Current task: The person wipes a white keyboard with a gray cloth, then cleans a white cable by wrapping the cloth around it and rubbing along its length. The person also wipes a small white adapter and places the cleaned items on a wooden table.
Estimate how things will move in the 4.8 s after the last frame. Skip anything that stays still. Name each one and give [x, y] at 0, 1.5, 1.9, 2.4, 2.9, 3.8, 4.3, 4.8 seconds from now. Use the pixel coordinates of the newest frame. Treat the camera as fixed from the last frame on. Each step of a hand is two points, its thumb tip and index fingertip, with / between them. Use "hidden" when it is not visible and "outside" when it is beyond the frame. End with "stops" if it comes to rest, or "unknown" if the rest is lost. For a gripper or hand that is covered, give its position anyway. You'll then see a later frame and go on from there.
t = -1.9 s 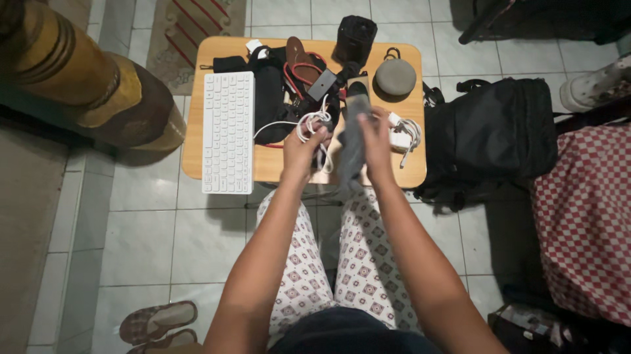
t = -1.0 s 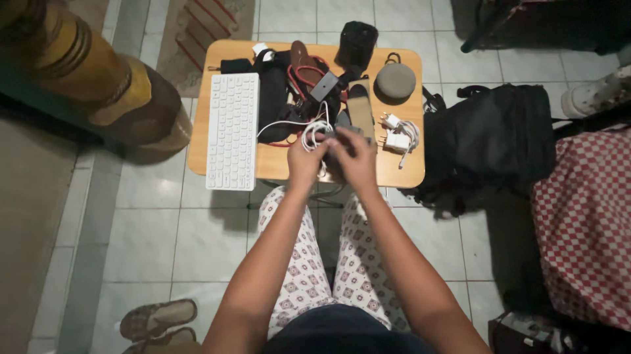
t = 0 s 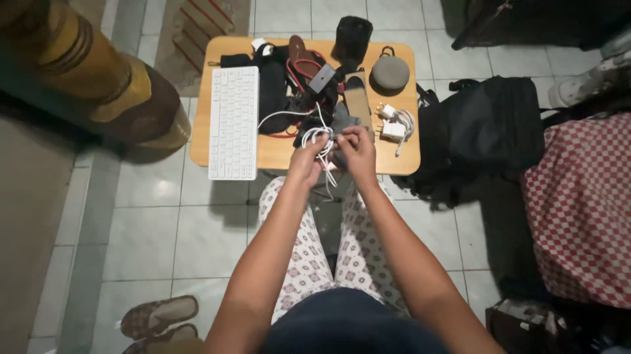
white cable: [317, 140] [330, 133] [317, 124] [320, 130] [321, 129] [313, 129] [315, 120] [316, 131]
small dark cable tie: [333, 142] [337, 141] [331, 139] [345, 129] [336, 138] [343, 134] [369, 128] [394, 149]
left hand: [325, 137]/[330, 136] [324, 130]/[332, 131] [319, 127]/[314, 129] [326, 131]/[327, 130] [330, 133]/[330, 137] [331, 133]/[331, 118] [319, 127]/[315, 122] [313, 130]/[316, 123]
right hand: [343, 136]/[346, 129] [342, 138]/[344, 137] [327, 144]/[336, 141] [342, 138]/[345, 130] [338, 142]/[342, 132] [351, 133]/[348, 129] [368, 132]/[367, 127] [399, 149]/[400, 142]

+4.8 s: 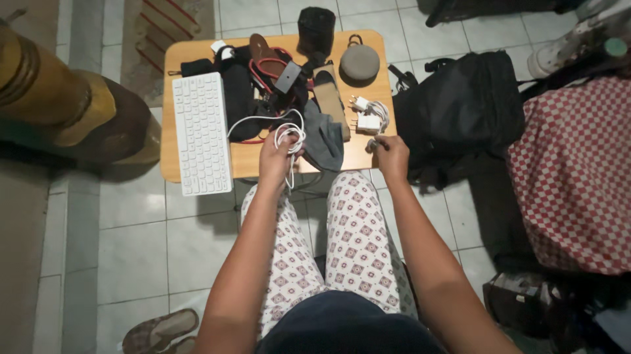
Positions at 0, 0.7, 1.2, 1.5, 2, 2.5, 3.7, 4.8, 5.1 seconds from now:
white cable: [290, 136] [298, 128] [267, 141] [275, 140] [286, 136] [333, 89] [308, 120] [292, 131] [298, 138]
white keyboard: [202, 133] [202, 133] [202, 133] [202, 133] [202, 133] [207, 155] [218, 150] [208, 152] [208, 152]
left hand: [287, 135]/[289, 127] [289, 130]/[298, 125] [250, 133]/[259, 135] [268, 139]/[270, 136] [288, 141]/[285, 140] [221, 159]/[181, 155] [242, 167]/[245, 185] [288, 139]/[285, 141] [293, 149]/[287, 142]
right hand: [378, 144]/[379, 137] [309, 168]/[308, 165] [343, 146]/[340, 153] [324, 155]/[323, 158] [296, 144]/[303, 137] [355, 68]/[349, 70] [319, 95]/[314, 101] [355, 124]/[344, 132] [309, 138]/[307, 140]

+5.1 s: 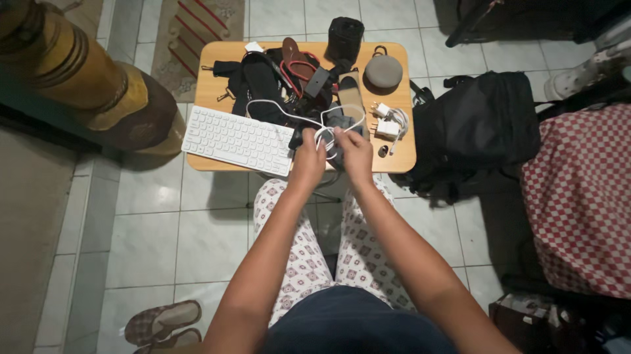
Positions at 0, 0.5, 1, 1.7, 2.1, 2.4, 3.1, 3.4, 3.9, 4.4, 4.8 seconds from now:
white cable: [327, 131] [315, 131] [321, 132] [309, 122] [333, 115] [323, 126] [332, 124] [335, 124] [324, 106] [329, 107] [331, 109]
left hand: [322, 141]/[316, 134] [306, 133]/[302, 132] [316, 144]/[309, 131] [295, 127]/[308, 126] [300, 124]/[292, 113] [321, 129]/[318, 119] [327, 131]/[322, 135] [321, 133]/[312, 136] [318, 106]/[314, 112] [326, 117]/[320, 119] [309, 119]/[303, 126]
right hand: [338, 132]/[335, 134] [369, 119]/[361, 120] [348, 130]/[345, 131] [315, 148]/[322, 121] [353, 118]/[351, 116] [344, 126]/[348, 112] [352, 126]/[347, 131] [390, 107]/[385, 115] [377, 118]/[389, 104] [342, 118]/[336, 119] [426, 82]/[421, 80]

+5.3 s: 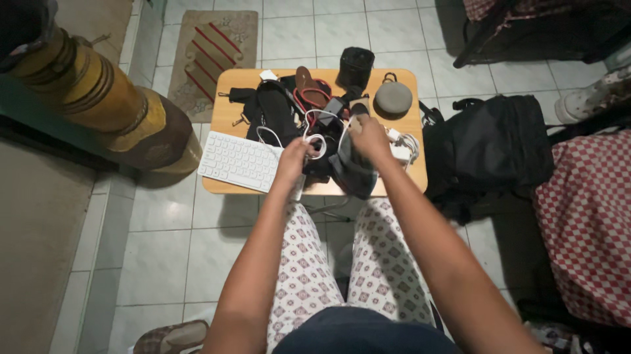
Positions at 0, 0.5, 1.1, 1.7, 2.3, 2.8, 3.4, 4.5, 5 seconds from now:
white cable: [317, 140] [317, 134] [329, 138] [324, 140] [313, 138] [313, 141] [335, 133] [327, 149] [344, 142]
left hand: [305, 143]/[313, 143] [321, 149]/[322, 130] [317, 149]/[308, 129] [312, 140]/[315, 146] [292, 129]/[302, 144] [301, 138]/[307, 150] [320, 153]/[322, 135] [307, 147]/[317, 136] [318, 156]/[318, 147]
right hand: [349, 126]/[353, 117] [326, 147]/[327, 134] [332, 138]/[325, 138] [323, 145]/[321, 141] [309, 149]/[316, 120] [323, 148]/[321, 138] [383, 104]/[365, 104] [310, 163]/[305, 144] [409, 92]/[406, 89]

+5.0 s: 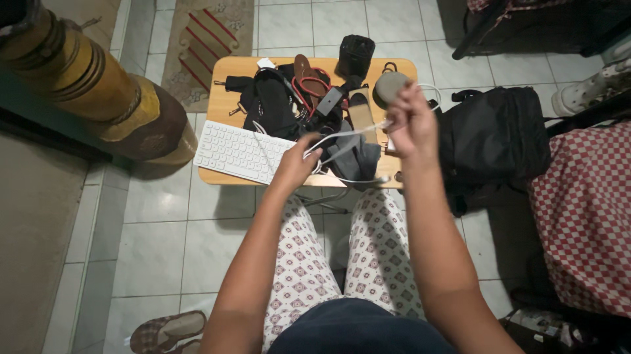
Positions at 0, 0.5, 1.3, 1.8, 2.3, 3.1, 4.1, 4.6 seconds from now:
white cable: [345, 136] [380, 132] [323, 129] [346, 131] [345, 122] [326, 110] [334, 110] [301, 106]
left hand: [319, 150]/[319, 141] [324, 161]/[323, 159] [310, 125]/[313, 126] [319, 151]/[318, 149] [318, 142]/[312, 140] [319, 148]/[316, 117] [239, 132]/[241, 131] [280, 127]/[286, 122]
right hand: [413, 85]/[410, 82] [544, 66]/[528, 60] [336, 134]/[339, 134] [405, 91]/[392, 103] [430, 93]/[412, 102] [324, 123]/[333, 116] [433, 89]/[432, 94] [331, 62]/[336, 71]

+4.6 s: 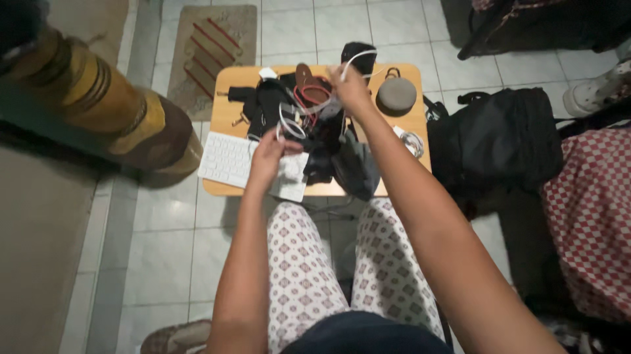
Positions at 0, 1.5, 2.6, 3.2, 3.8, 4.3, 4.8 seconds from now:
white cable: [301, 116] [332, 113] [327, 115] [324, 129] [327, 130] [325, 135] [332, 130]
gray cloth: [357, 167] [385, 165] [344, 178] [350, 188] [343, 194] [330, 208] [343, 192]
left hand: [280, 138]/[286, 133] [333, 152]/[331, 141] [331, 165]/[332, 156] [324, 169]/[326, 159] [325, 178]/[327, 165] [317, 182]/[320, 168] [330, 179]/[333, 172]
right hand: [330, 71]/[336, 79] [395, 162]/[393, 143] [347, 154]/[352, 143] [343, 176]/[342, 154] [335, 188]/[338, 171] [330, 210]/[322, 182] [335, 187]/[339, 169]

